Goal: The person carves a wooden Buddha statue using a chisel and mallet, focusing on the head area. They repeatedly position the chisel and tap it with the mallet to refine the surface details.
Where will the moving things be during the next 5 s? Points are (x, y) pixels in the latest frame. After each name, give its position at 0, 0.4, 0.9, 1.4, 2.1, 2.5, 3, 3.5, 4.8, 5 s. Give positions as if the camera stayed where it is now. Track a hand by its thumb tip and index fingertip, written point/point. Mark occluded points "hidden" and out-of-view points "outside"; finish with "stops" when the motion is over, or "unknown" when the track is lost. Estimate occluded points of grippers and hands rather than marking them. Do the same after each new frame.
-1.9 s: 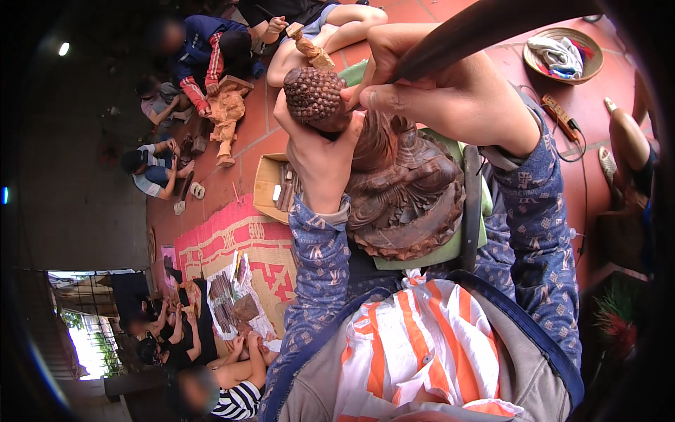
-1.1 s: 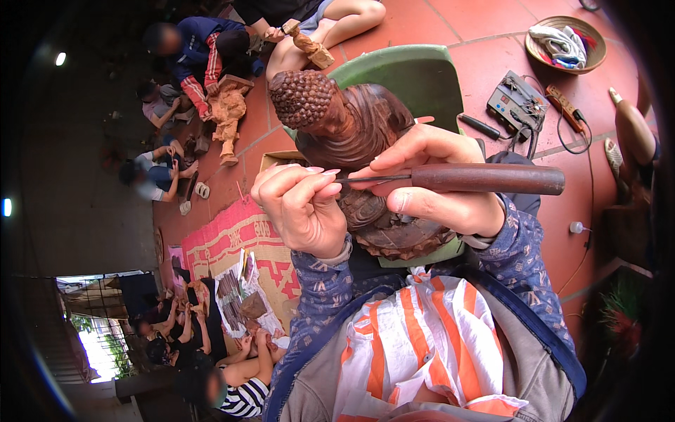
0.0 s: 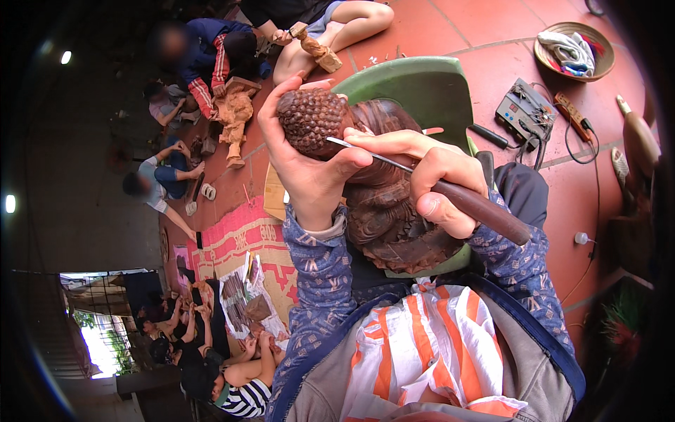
wooden-handled carving chisel: (443, 188) (441, 194) (434, 210) (444, 200) (441, 211) (443, 214) (446, 212) (423, 237) (436, 220) (425, 231)
left hand: (375, 163)/(287, 77) (367, 155)/(289, 78) (363, 156)/(289, 78) (376, 158)/(291, 79) (376, 166)/(292, 77) (373, 168)/(292, 77) (372, 165)/(294, 79) (374, 167)/(297, 77) (368, 148)/(294, 77) (379, 166)/(298, 78)
right hand: (424, 211)/(420, 199) (412, 217)/(413, 201) (394, 239)/(401, 209) (396, 219)/(411, 203) (392, 220)/(413, 206) (391, 222)/(414, 208) (389, 223)/(415, 207) (364, 233)/(391, 213) (377, 219)/(397, 212) (372, 228)/(395, 215)

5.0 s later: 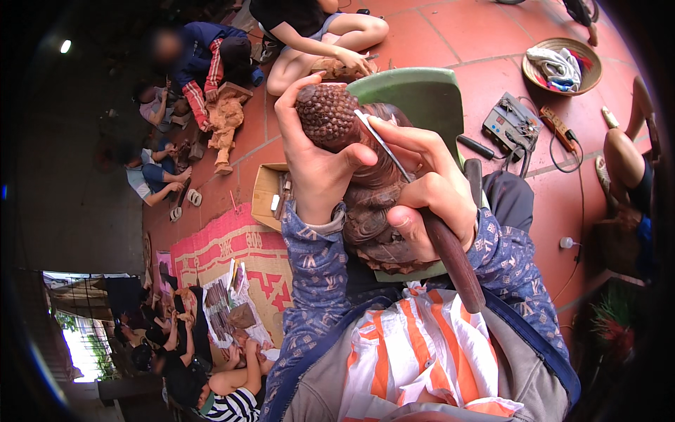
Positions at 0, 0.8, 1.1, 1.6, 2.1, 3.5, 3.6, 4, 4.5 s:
wooden-handled carving chisel: (430, 219) (403, 226) (400, 232) (400, 233) (419, 223) (473, 147) (456, 145) (463, 137) (457, 127)
left hand: (388, 159)/(310, 77) (378, 165)/(309, 76) (378, 163)/(310, 76) (378, 165)/(310, 75) (387, 178)/(312, 77) (389, 159)/(307, 75) (388, 153)/(307, 75) (381, 140)/(307, 76) (380, 142)/(306, 76)
right hand: (382, 216)/(401, 206) (380, 219)/(397, 203) (382, 220)/(402, 205) (377, 217)/(396, 202) (383, 221)/(394, 201) (454, 152)/(420, 151) (452, 159)/(416, 158) (450, 130)/(430, 152) (442, 134)/(435, 147)

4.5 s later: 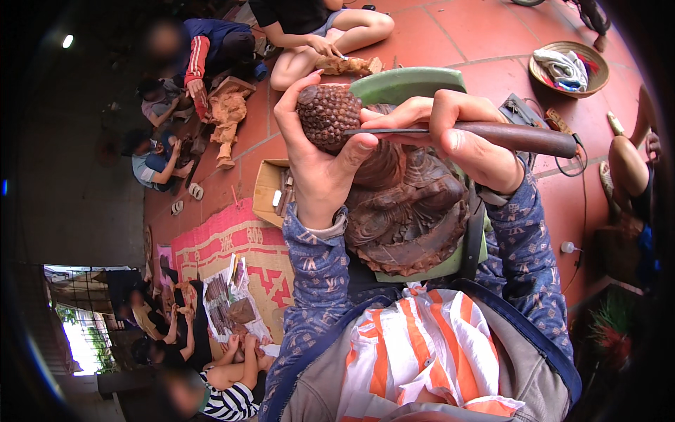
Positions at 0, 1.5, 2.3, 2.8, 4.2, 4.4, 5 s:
wooden-handled carving chisel: (464, 132) (483, 132) (460, 159) (465, 158) (470, 160) (468, 157) (472, 150)
left hand: (385, 145)/(309, 74) (393, 160)/(307, 75) unknown
right hand: (449, 139)/(441, 152) (497, 150)/(461, 143) (437, 184)/(423, 172) (432, 180)/(416, 166) (433, 182)/(421, 165) (440, 182)/(420, 166) (445, 184)/(429, 171)

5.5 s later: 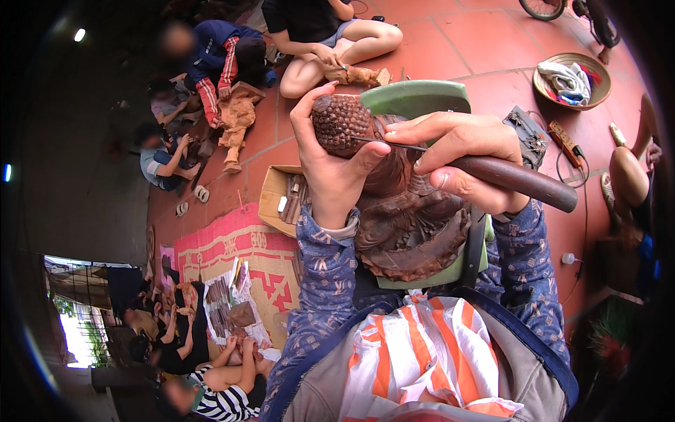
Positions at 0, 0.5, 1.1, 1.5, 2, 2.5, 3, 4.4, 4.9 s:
wooden-handled carving chisel: (468, 165) (475, 168) (461, 218) (474, 208) (424, 219) (424, 221) (417, 226) (414, 234) (419, 233)
dark wooden Buddha statue: (399, 190) (397, 188) (382, 188) (382, 188) (378, 192) (375, 190) (372, 190) stops
left hand: (398, 151)/(325, 87) (410, 169)/(324, 85) (389, 220)/(379, 213) (328, 174)/(290, 148) (397, 183)/(338, 79) (400, 176)/(344, 86) (389, 176)/(342, 86) (384, 170)/(342, 84) (388, 167)/(345, 84)
right hand: (438, 186)/(425, 171) (456, 188)/(435, 176) (469, 223)/(423, 220) (471, 223)/(445, 195) (391, 232)/(411, 209) (390, 235)/(413, 208) (381, 234)/(401, 213) (370, 232)/(391, 218) (371, 230)/(395, 222)

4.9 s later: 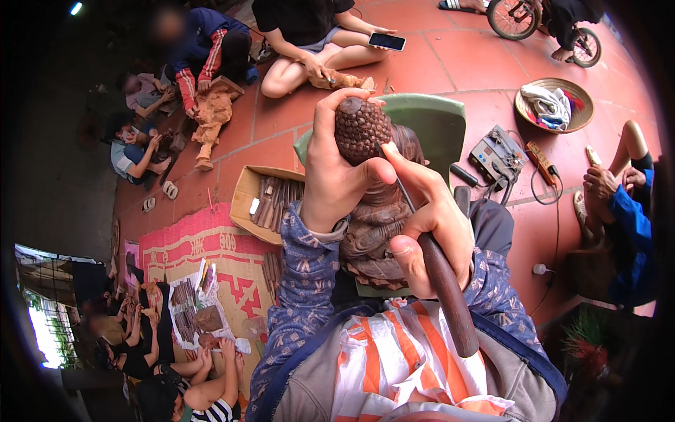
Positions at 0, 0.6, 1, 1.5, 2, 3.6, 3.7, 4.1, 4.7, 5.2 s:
wooden-handled carving chisel: (428, 245) (454, 238) (440, 228) (434, 227) (425, 229) (443, 232) (443, 232) (446, 236) (436, 247) (453, 238)
dark wooden Buddha statue: (378, 203) (394, 196) (392, 196) (391, 196) (388, 195) stops
left hand: (404, 179)/(357, 90) (405, 207)/(349, 92) (395, 194)/(343, 94) (394, 193)/(346, 92) (396, 189)/(347, 93) (393, 188)/(347, 93) (394, 188)/(347, 92) (392, 186)/(347, 93) (402, 190)/(350, 94) (398, 189)/(352, 94)
right hand: (381, 241)/(404, 233) (424, 264)/(424, 236) (447, 281)/(404, 222) (435, 256)/(407, 234) (417, 253)/(401, 232) (425, 238)/(415, 234) (424, 238)/(415, 233) (411, 240)/(415, 234) (397, 246)/(411, 236) (421, 237)/(426, 230)

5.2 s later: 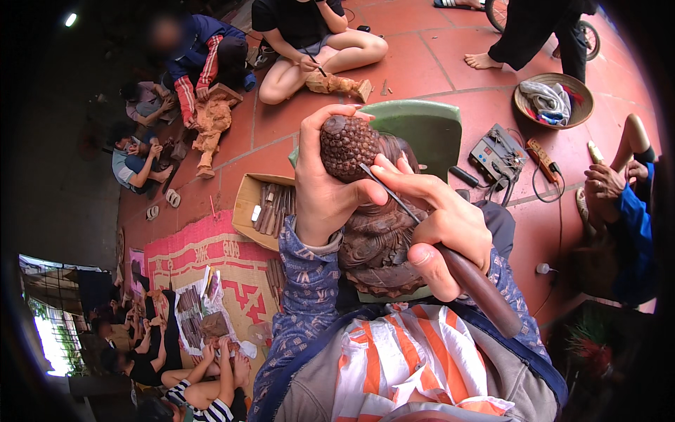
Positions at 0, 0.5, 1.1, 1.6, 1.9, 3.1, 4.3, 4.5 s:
wooden-handled carving chisel: (445, 251) (425, 278) (420, 260) (417, 267) (416, 272) (464, 243) (458, 172) (460, 164)
dark wooden Buddha statue: (378, 213) (373, 215) (373, 216) (373, 216) (371, 217) (379, 218) (395, 206) (396, 205)
left hand: (388, 203)/(341, 106) (386, 200)/(340, 103) (389, 204)/(341, 102) (395, 199)/(344, 103) (393, 198)/(345, 102) (408, 192)/(351, 103) (398, 175)/(332, 109) (397, 174)/(332, 110)
right hand: (412, 252)/(418, 243) (372, 256)/(398, 249) (381, 252)/(392, 230) (380, 254)/(392, 238) (376, 254)/(388, 241) (460, 252)/(437, 223) (470, 166)/(447, 191) (470, 159)/(449, 183)

